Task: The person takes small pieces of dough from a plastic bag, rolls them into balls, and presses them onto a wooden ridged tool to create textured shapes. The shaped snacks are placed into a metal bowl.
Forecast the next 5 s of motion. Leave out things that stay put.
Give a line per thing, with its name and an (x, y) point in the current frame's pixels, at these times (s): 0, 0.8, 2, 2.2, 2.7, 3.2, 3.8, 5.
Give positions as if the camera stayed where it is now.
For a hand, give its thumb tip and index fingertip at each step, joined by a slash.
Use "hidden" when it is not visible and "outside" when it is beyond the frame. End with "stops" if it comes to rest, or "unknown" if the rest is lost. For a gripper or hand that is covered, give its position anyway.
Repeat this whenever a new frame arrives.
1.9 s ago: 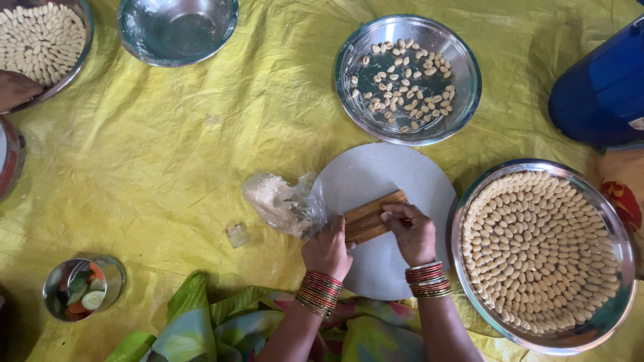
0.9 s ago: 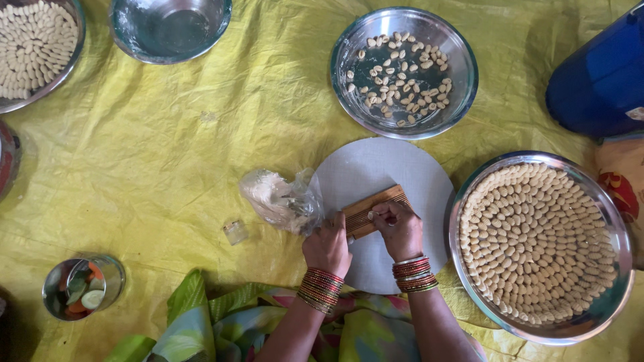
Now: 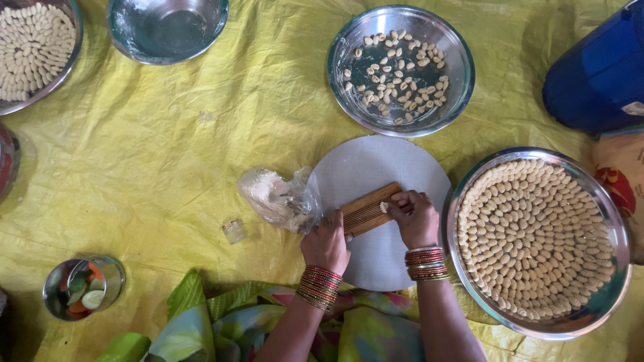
large lump of dough: (348, 238) (349, 240) (345, 242) (346, 242) (327, 237) (341, 254) (349, 258) hidden
left hand: (344, 238)/(335, 212) (340, 241)/(336, 217) (336, 239)/(333, 216) (337, 239)/(335, 214) (339, 219)/(316, 197) (346, 220)/(343, 202) (351, 224)/(355, 208) (338, 241)/(323, 214)
right hand: (385, 206)/(395, 197) (398, 196)/(404, 192) (363, 255)/(354, 252) (364, 242)/(358, 239) (353, 241)/(345, 216) (361, 244)/(350, 225) (358, 242)/(353, 230) (410, 198)/(402, 192)

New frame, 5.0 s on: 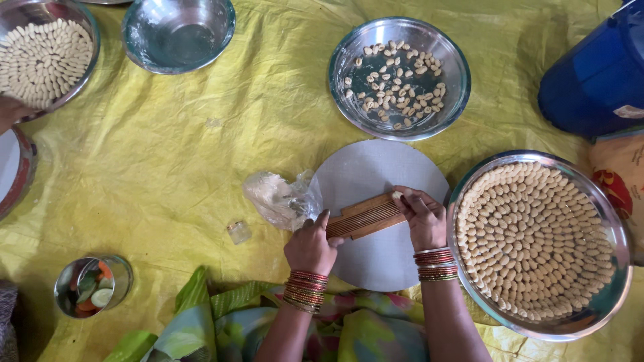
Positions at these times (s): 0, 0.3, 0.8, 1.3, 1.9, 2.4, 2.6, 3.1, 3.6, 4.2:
small dough piece: (397, 195) (403, 196) (398, 196) (401, 194) (406, 195) (385, 206) (373, 212) (375, 210) (380, 208) (389, 204)
left hand: (340, 239)/(325, 213) (335, 241)/(325, 230) (334, 227)/(328, 226) (336, 231)/(330, 226) (335, 227)/(330, 224) (336, 227)/(331, 224) (337, 224)/(330, 223) (340, 229)/(328, 220) (342, 232)/(329, 224) (342, 237)/(332, 231)
right hand: (410, 196)/(402, 191) (407, 197)/(407, 189) (397, 200)/(397, 190) (404, 192)/(396, 194) (434, 193)/(406, 192) (386, 205)/(386, 197) (373, 213)/(376, 203) (372, 212)/(377, 204) (380, 209)/(385, 200) (390, 203)/(397, 196)

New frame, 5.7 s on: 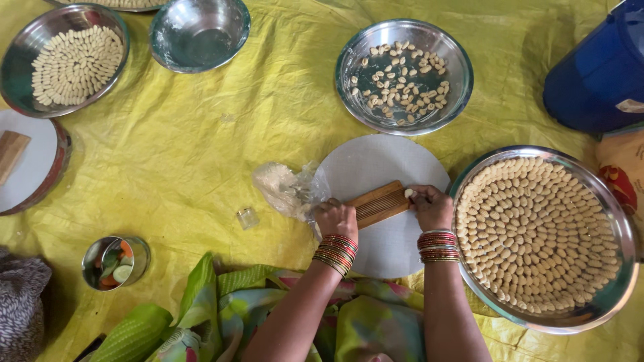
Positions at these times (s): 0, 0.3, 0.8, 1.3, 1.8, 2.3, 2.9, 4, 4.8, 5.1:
large lump of dough: hidden hidden hidden hidden hidden hidden hidden (351, 243) (365, 240) (369, 253)
small dough piece: (409, 193) (407, 195) (409, 190) (413, 186) (415, 190) (405, 190) (402, 145) hidden hidden hidden
small dough piece: hidden hidden hidden hidden hidden hidden hidden hidden (366, 207) (404, 186)
left hand: (342, 218)/(337, 215) (342, 218)/(336, 217) (341, 220)/(335, 217) (342, 218)/(335, 216) (342, 220)/(336, 217) (343, 218)/(336, 214) (341, 219)/(334, 215) (353, 209)/(355, 200) (364, 209)/(361, 199) (370, 230)/(359, 197)
right hand: (414, 193)/(410, 189) (422, 194)/(410, 187) (410, 192)/(410, 182) (426, 182)/(412, 178) (422, 182)/(411, 182) (406, 190)/(395, 176) (422, 187)/(414, 162) (362, 231)/(353, 219) (372, 207)/(365, 200) (408, 186)/(408, 178)

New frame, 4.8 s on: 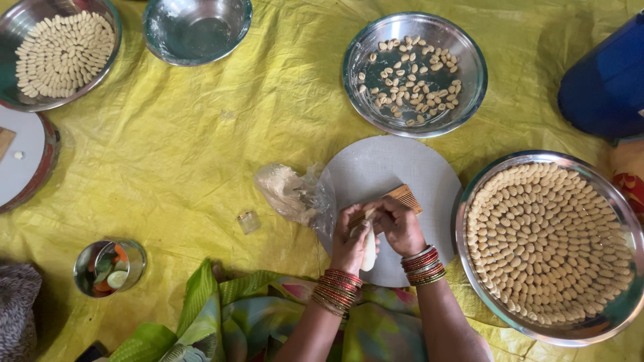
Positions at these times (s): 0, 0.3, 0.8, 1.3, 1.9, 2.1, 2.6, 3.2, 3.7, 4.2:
ridged wooden board: (383, 208) (380, 211) (374, 217) (376, 216) stops
large lump of dough: (368, 249) (373, 264) hidden hidden hidden hidden hidden (331, 229) stops
small dough piece: (369, 213) (410, 192) (410, 192) (410, 203) (411, 202) (409, 194) (406, 200) (401, 197) (398, 200) (394, 202)
left hand: (369, 217)/(365, 205) (375, 239)/(363, 204) (362, 241)/(336, 220) (341, 215)/(339, 214) (351, 218)/(347, 219) (354, 218)/(349, 216) stops
right hand: (376, 213)/(369, 206) (414, 192)/(415, 184) (417, 191)/(413, 189) (414, 190)/(408, 193) (418, 190)/(406, 198) (410, 191)/(404, 195) (410, 199)/(404, 190) (403, 204)/(404, 178) (400, 199)/(395, 194) (398, 197)/(392, 195)

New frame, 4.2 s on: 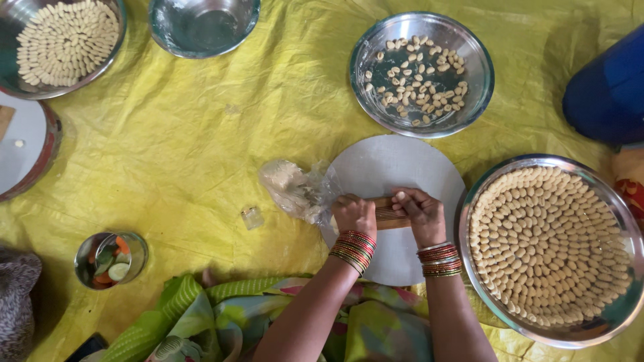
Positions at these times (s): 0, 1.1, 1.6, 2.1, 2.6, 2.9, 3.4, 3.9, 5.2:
ridged wooden board: (384, 212) (387, 205) (384, 198) (385, 189) stops
small dough piece: (399, 200) (379, 211) (408, 206) (393, 209) (390, 208) (390, 209) (385, 204) (383, 205) (396, 197)
left hand: (361, 214)/(355, 214) (347, 219)/(342, 216) (351, 219)/(346, 215) (372, 216)/(360, 188) (383, 207)/(380, 205) (383, 208)/(383, 210) (385, 204)/(378, 201) (384, 205)/(377, 203) (366, 147)/(363, 147)
right hand: (402, 195)/(396, 193) (377, 211)/(379, 201) (415, 198)/(407, 197) (394, 208)/(396, 200) (388, 207)/(395, 199) (388, 205)/(396, 200) (387, 202)/(397, 201) (385, 205)/(394, 205) (399, 197)/(400, 195)

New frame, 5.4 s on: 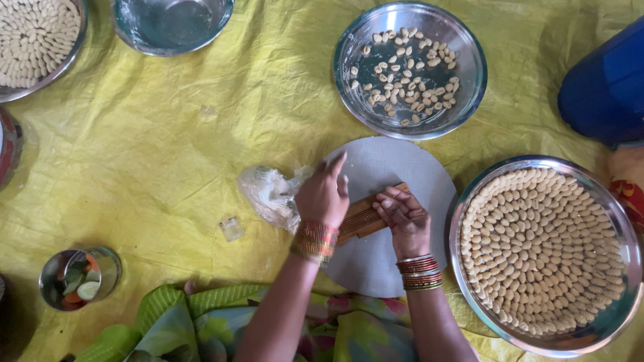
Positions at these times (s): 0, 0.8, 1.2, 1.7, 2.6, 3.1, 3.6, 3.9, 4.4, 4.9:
ridged wooden board: (370, 213) (371, 211) (375, 211) (373, 212) (374, 211) (376, 209) (371, 213) (374, 226) (374, 218) (374, 218)
large lump of dough: hidden hidden hidden hidden hidden hidden hidden hidden (340, 237) (365, 250)
small dough piece: (381, 203) (364, 220) (373, 216) (378, 212) (393, 207) (396, 206) (404, 207) (395, 188) hidden hidden
left hand: (341, 177)/(341, 155) (338, 234)/(335, 225) (341, 234)/(335, 224) (339, 230)/(335, 225) (340, 233)/(334, 227) (340, 232)/(334, 226) (340, 231)/(335, 228) (333, 234)/(330, 226) (335, 202)/(346, 211) (374, 223)/(377, 215)
right hand: (388, 205)/(389, 193) (362, 220)/(367, 210) (370, 215)/(377, 207) (378, 210)/(386, 205) (398, 207)/(403, 204) (413, 196)/(414, 194) (401, 209)/(404, 199) (425, 206)/(408, 180) (355, 245)/(344, 217) (375, 230)/(371, 221)

